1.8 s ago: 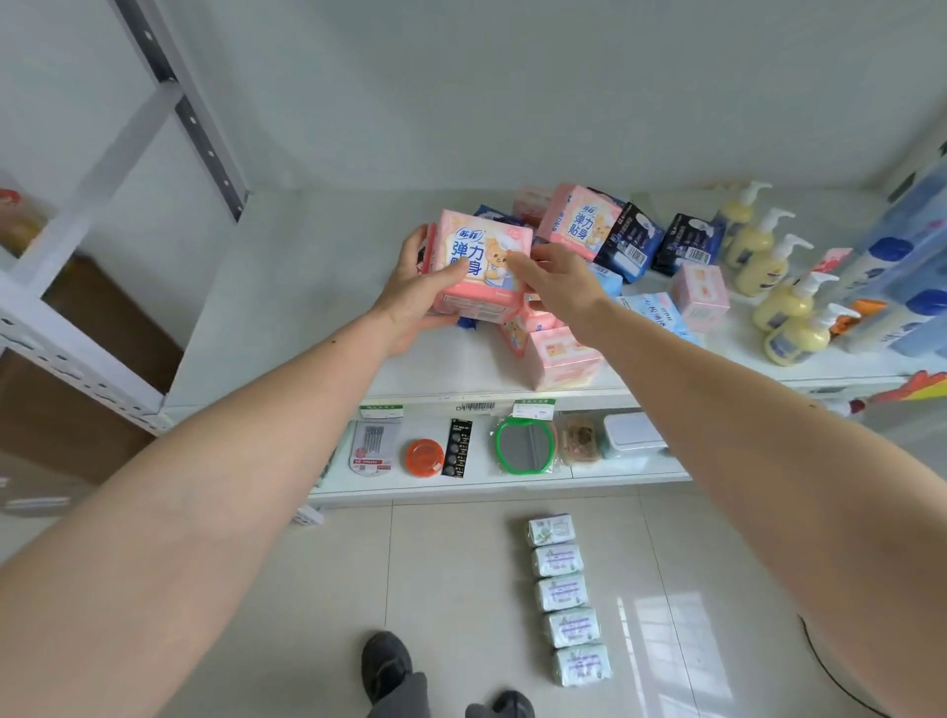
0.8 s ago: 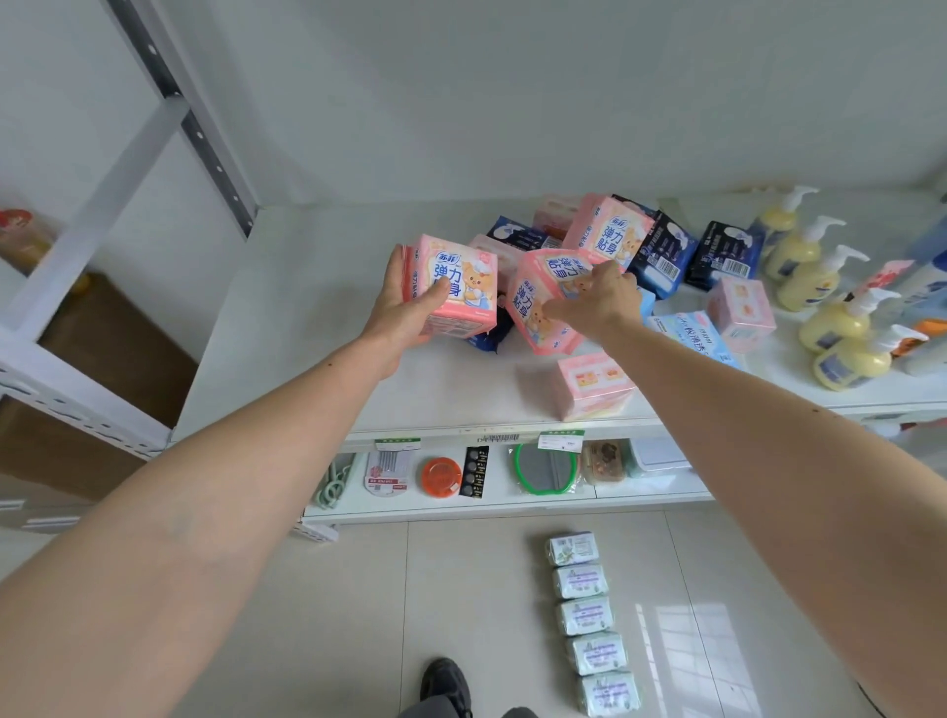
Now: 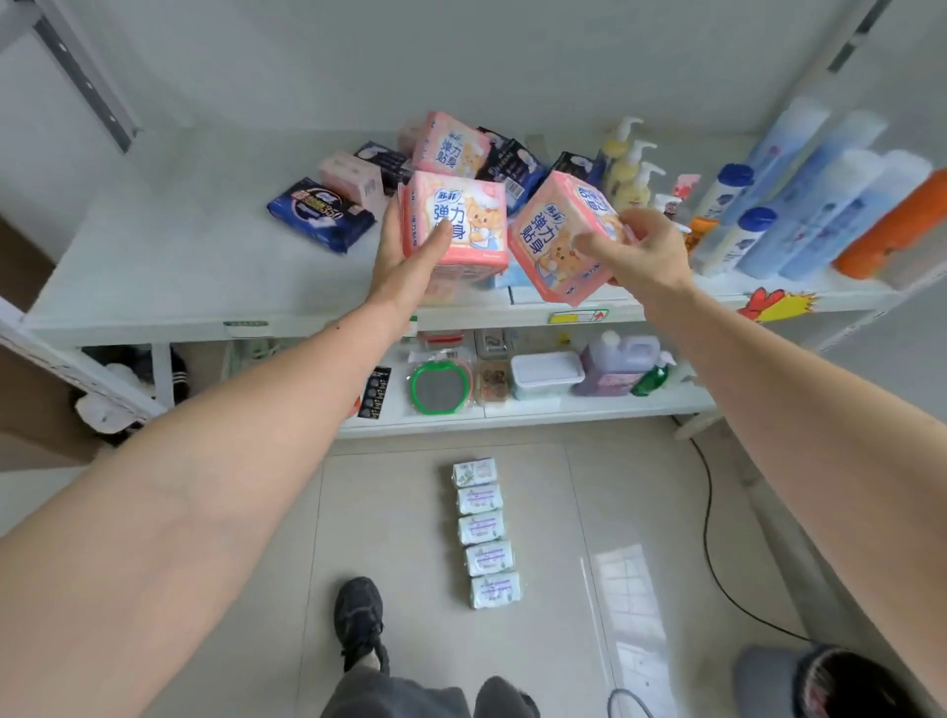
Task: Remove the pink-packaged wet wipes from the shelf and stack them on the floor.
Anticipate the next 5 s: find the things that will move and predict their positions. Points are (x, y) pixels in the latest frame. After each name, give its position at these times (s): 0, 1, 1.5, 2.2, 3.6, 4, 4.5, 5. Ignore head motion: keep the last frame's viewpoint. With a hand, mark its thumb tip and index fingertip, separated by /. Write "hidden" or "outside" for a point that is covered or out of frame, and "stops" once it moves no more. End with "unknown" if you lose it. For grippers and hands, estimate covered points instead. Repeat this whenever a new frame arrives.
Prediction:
large pink wipes pack with bear print: (456, 225) (600, 394) (573, 458) (562, 466) (570, 455) stops
large pink wipes pack with bear print: (565, 237) (674, 405) (629, 463) (596, 485) (576, 487) stops
left hand: (454, 227)/(414, 195) (604, 397)/(571, 369) (571, 461)/(551, 443) (561, 474)/(550, 451) (561, 460)/(557, 450) (562, 470)/(545, 463) (579, 454)/(570, 446) (588, 407)/(579, 400)
right hand: (577, 240)/(602, 229) (687, 410)/(687, 387) (635, 468)/(638, 449) (601, 493)/(604, 469) (587, 503)/(584, 460) (595, 503)/(596, 470) (628, 472)/(621, 452) (633, 420)/(624, 395)

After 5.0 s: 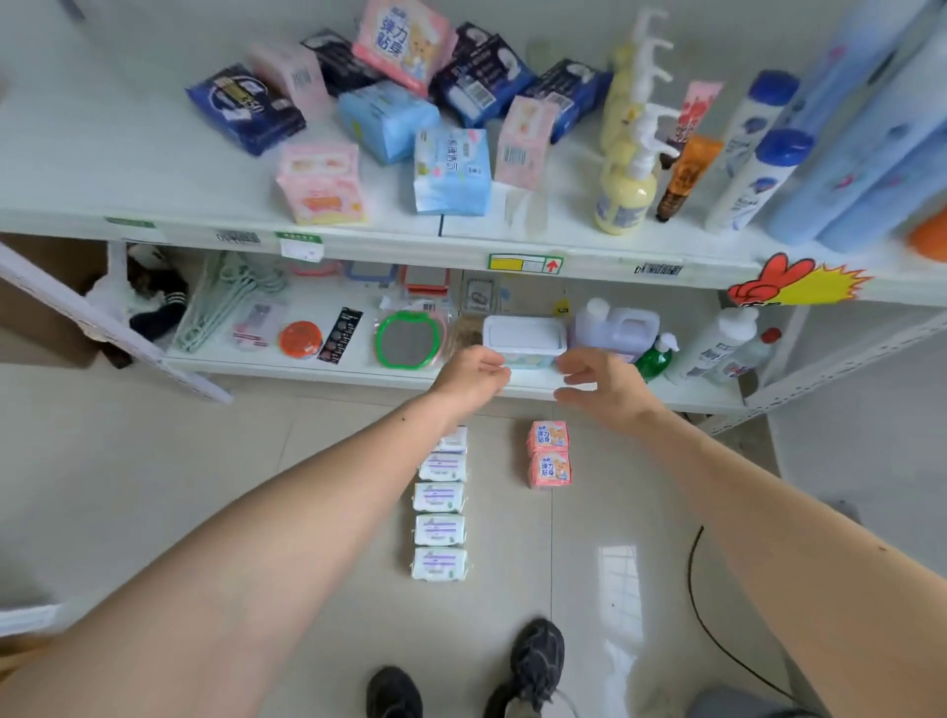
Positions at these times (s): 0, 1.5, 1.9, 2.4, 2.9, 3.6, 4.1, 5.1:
large pink wipes pack with bear print: (404, 40) (404, 40) (403, 39) (427, 67) (420, 30) (419, 29) (474, 184) (563, 448)
left hand: (508, 373)/(505, 364) (234, 41)/(247, 42) outside/(330, 4) (384, 12)/(389, 19) outside outside (359, 141)/(367, 135) (516, 415)/(511, 409)
right hand: (560, 398)/(560, 366) (341, 52)/(376, 32) (390, 46)/(439, 40) (421, 36)/(436, 58) (394, 7)/outside (351, 12)/outside (420, 208)/(526, 143) (564, 474)/(593, 429)

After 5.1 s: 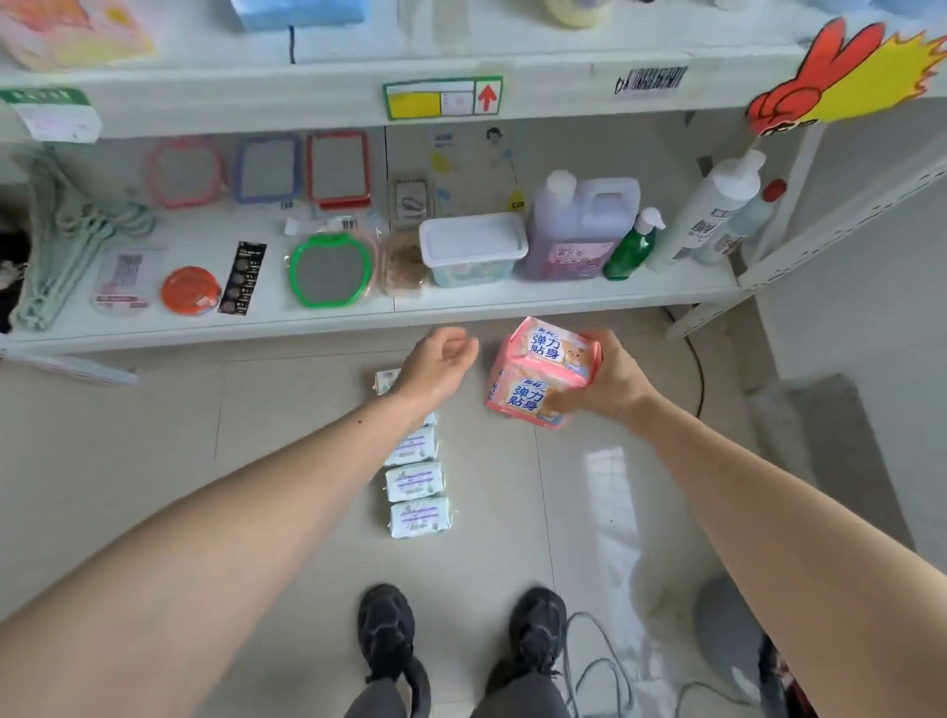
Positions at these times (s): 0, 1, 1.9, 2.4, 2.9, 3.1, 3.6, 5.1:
large pink wipes pack with bear print: (542, 372) (532, 435) stops
small pale pink pack: (81, 30) (81, 30) (81, 30) (81, 30) (81, 30) (81, 30) outside outside
left hand: (475, 340)/(469, 334) (515, 433)/(513, 431) (508, 372)/(497, 370) (510, 154)/(508, 170) outside outside outside outside
right hand: (547, 404)/(575, 342) (533, 457)/(544, 413) (545, 415)/(554, 347) (545, 246)/(546, 157) outside outside outside outside

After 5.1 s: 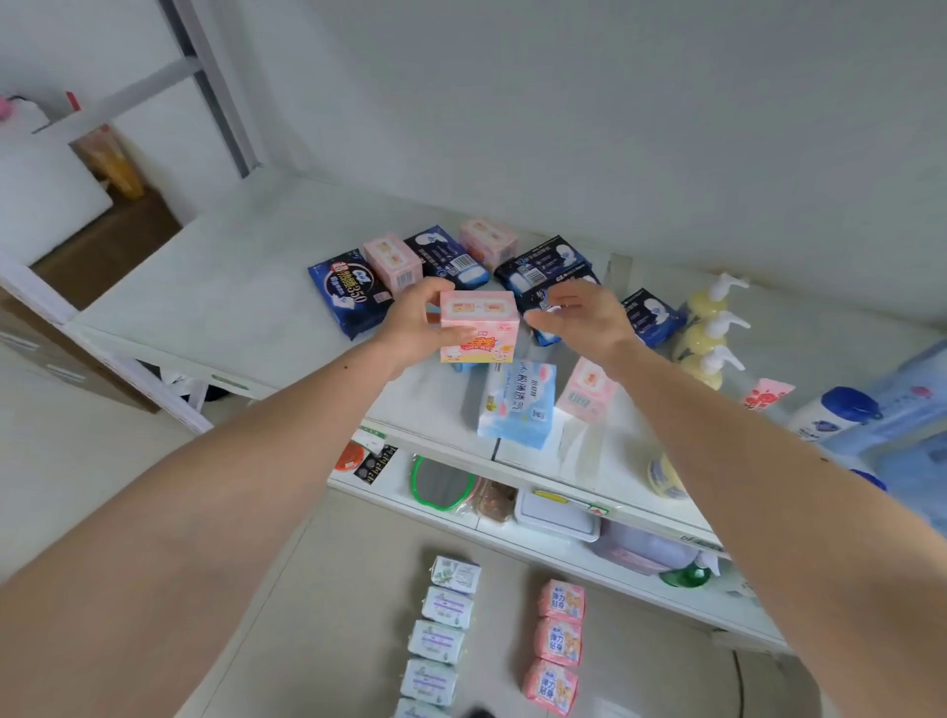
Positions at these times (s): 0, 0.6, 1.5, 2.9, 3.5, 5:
small pale pink pack: (479, 326) (499, 332) (517, 342) outside (598, 707) (613, 631)
small pale pink pack: (587, 389) (589, 391) (627, 403) outside outside (619, 675)
left hand: (470, 337)/(455, 292) (498, 340)/(479, 301) (512, 367)/(491, 306) outside/(553, 713) outside/(592, 695) (612, 642)/(607, 613)
right hand: (522, 315)/(544, 294) (567, 370)/(633, 340) (639, 413)/(661, 403) outside outside (618, 691)/(636, 665)

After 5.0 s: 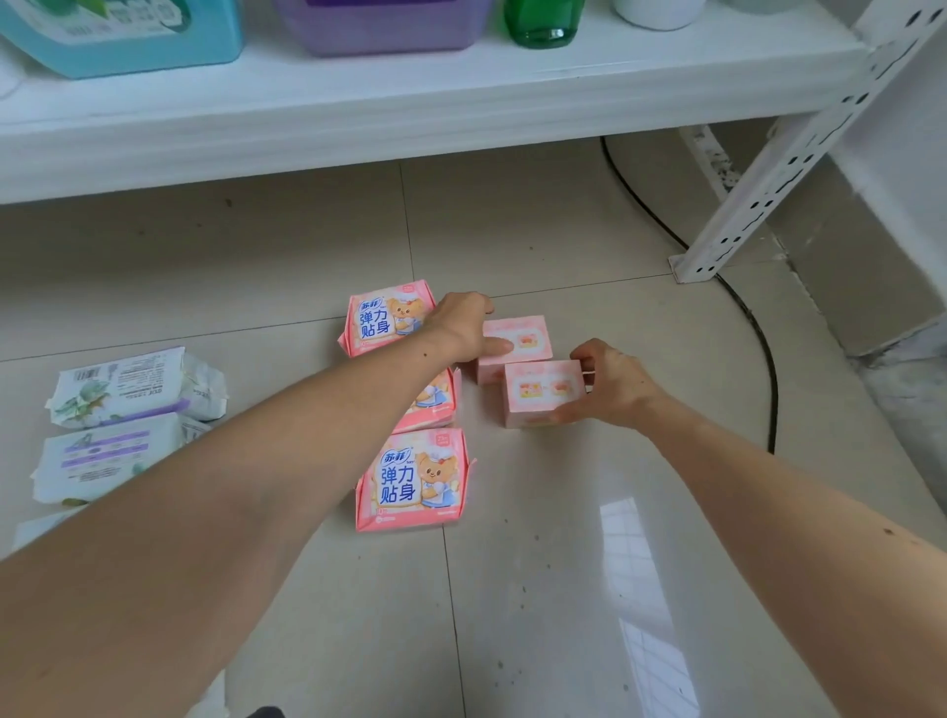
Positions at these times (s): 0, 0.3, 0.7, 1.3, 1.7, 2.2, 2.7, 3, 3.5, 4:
small pale pink pack: (543, 391) (526, 392) stops
left hand: (510, 345)/(487, 310) (507, 344)/(494, 326) (509, 321)/(493, 312) outside unknown
right hand: (551, 418)/(569, 363) (531, 415)/(562, 351) (549, 411)/(581, 350) unknown

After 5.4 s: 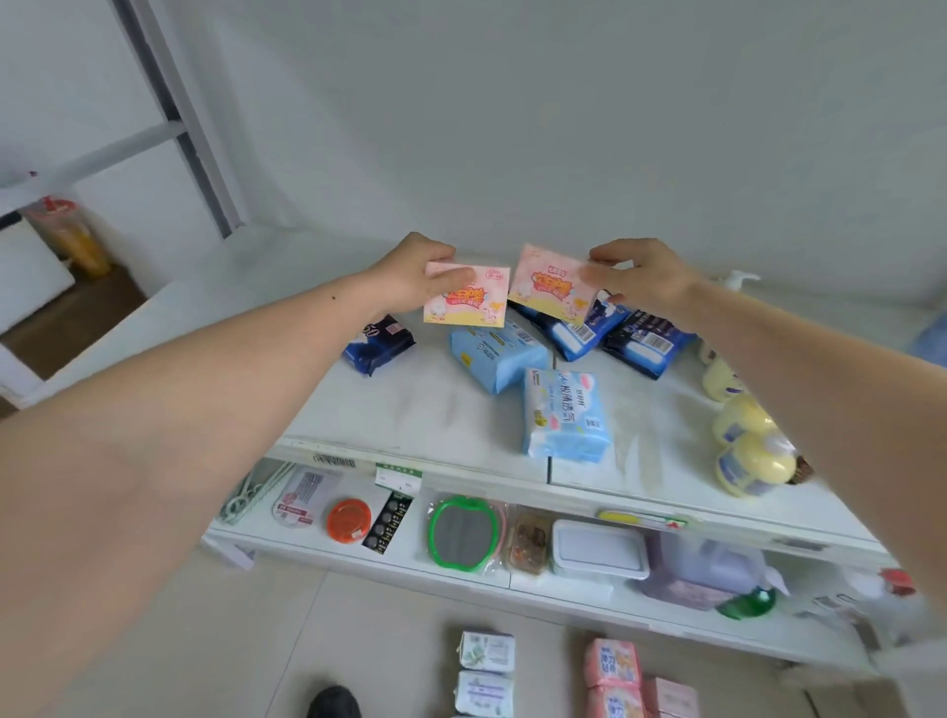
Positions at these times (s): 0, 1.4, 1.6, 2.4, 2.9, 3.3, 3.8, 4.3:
small pale pink pack: (466, 295) outside outside outside outside outside outside outside
small pale pink pack: (555, 283) outside outside outside outside outside outside outside
left hand: (478, 276)/(433, 293) outside/(775, 707) outside outside outside outside outside outside
right hand: (582, 271)/(588, 258) outside outside outside outside outside outside outside

